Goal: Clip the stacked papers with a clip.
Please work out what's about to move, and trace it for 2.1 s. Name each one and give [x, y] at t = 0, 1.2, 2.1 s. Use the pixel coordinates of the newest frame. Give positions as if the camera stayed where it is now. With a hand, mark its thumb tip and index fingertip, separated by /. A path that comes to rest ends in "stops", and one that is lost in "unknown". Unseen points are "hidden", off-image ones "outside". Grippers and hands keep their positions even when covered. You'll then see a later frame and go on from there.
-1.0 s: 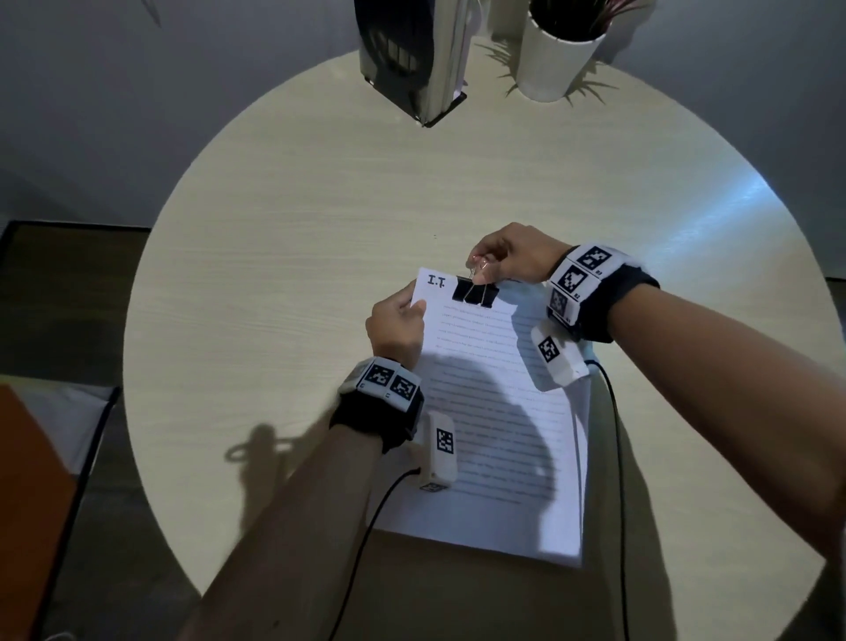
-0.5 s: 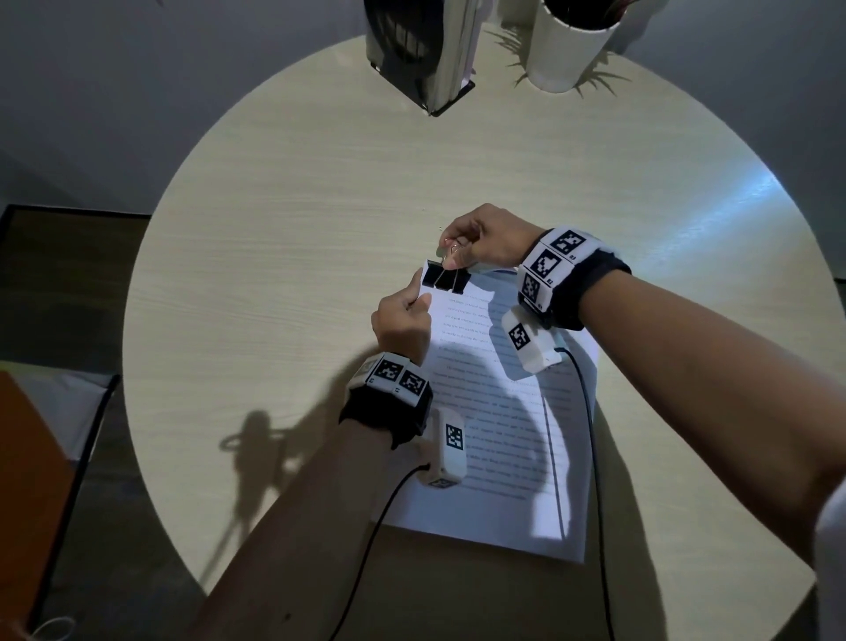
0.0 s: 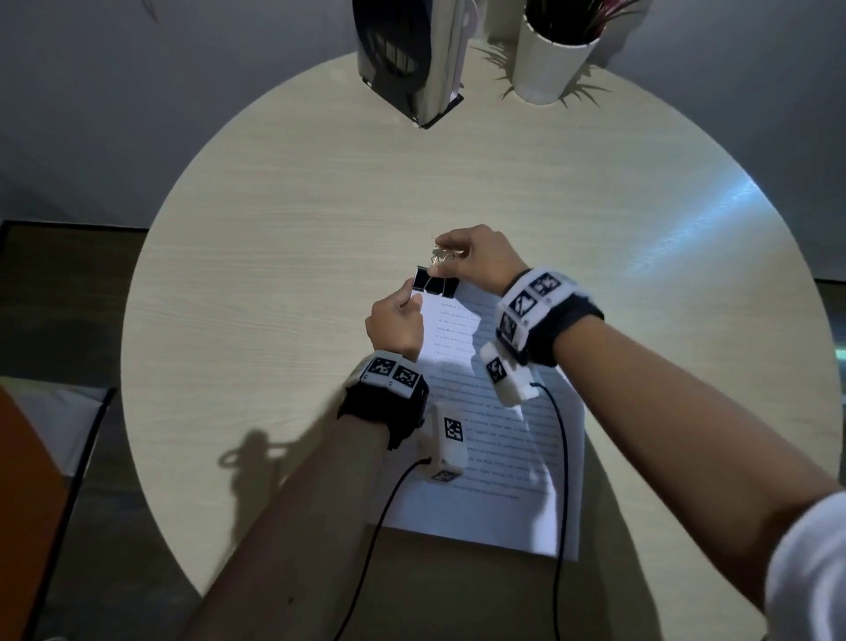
black binder clip: [435, 283] [482, 256] [489, 79]
stack of printed white papers: [485, 410] [492, 398] [521, 182]
left hand: [413, 295]/[406, 277] [482, 315]/[465, 317] [465, 162]/[463, 175]
right hand: [430, 272]/[435, 247] [528, 274]/[523, 271] [588, 201]/[580, 194]

